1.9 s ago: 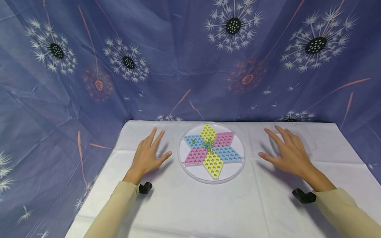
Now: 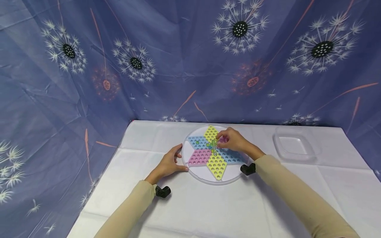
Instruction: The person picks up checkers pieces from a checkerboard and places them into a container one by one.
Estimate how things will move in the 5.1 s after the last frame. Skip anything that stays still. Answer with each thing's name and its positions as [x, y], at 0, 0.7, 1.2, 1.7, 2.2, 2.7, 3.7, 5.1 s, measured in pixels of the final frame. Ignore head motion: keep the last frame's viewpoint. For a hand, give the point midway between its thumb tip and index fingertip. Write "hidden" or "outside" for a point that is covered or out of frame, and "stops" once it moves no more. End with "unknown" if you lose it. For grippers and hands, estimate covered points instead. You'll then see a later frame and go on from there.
yellow glass marble: [216, 144] [215, 144] [215, 143] [216, 139] [217, 130] [221, 127] [265, 127] [284, 138]
right hand: [221, 143] [220, 146] [220, 146] [220, 139] [221, 131] [225, 130] [271, 128] [288, 139]

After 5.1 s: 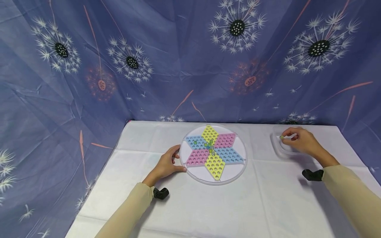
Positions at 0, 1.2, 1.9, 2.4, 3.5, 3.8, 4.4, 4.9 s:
yellow glass marble: [282, 138] [283, 150] stops
right hand: [285, 139] [284, 133] [282, 124] [275, 123] [230, 136] [223, 139] [216, 151] [217, 154]

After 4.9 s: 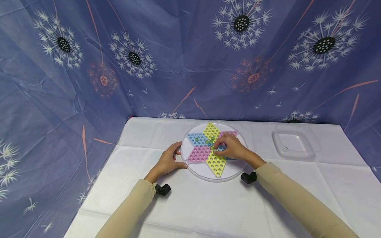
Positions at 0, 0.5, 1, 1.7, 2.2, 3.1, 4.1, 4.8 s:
blue glass marble: [214, 150] [214, 150] [215, 149] [214, 140] [216, 128] [229, 125] [282, 125] [290, 128]
right hand: [219, 152] [219, 152] [219, 153] [218, 140] [220, 131] [233, 127] [286, 126] [294, 129]

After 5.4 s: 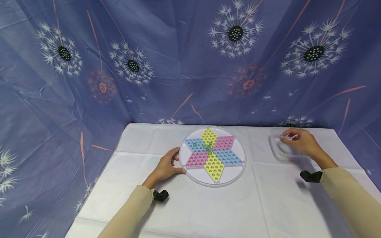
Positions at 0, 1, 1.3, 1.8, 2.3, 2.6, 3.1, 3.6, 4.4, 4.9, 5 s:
blue glass marble: [282, 138] [283, 151] stops
right hand: [284, 137] [284, 136] [283, 136] [284, 135] [282, 130] [280, 128] [271, 124] [254, 123] [228, 130] [218, 135] [216, 136]

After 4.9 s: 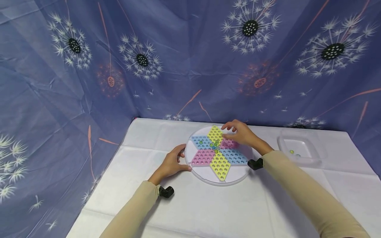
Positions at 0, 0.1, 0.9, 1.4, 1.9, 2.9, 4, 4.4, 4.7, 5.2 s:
green glass marble: [217, 142] [217, 142] [216, 142] [217, 142] [217, 142] [218, 138] [225, 134] [244, 131] [259, 129] [286, 130]
right hand: [226, 133] [224, 135] [221, 143] [220, 143] [220, 143] [221, 140] [229, 135] [247, 132] [263, 131] [289, 131]

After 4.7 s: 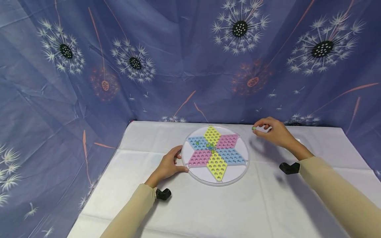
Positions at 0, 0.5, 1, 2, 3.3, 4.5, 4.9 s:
green glass marble: [254, 128] [279, 128] [287, 130] [283, 137] [284, 146] hidden hidden
right hand: [257, 130] [283, 129] [290, 131] [285, 138] [285, 131] [262, 125] [244, 127]

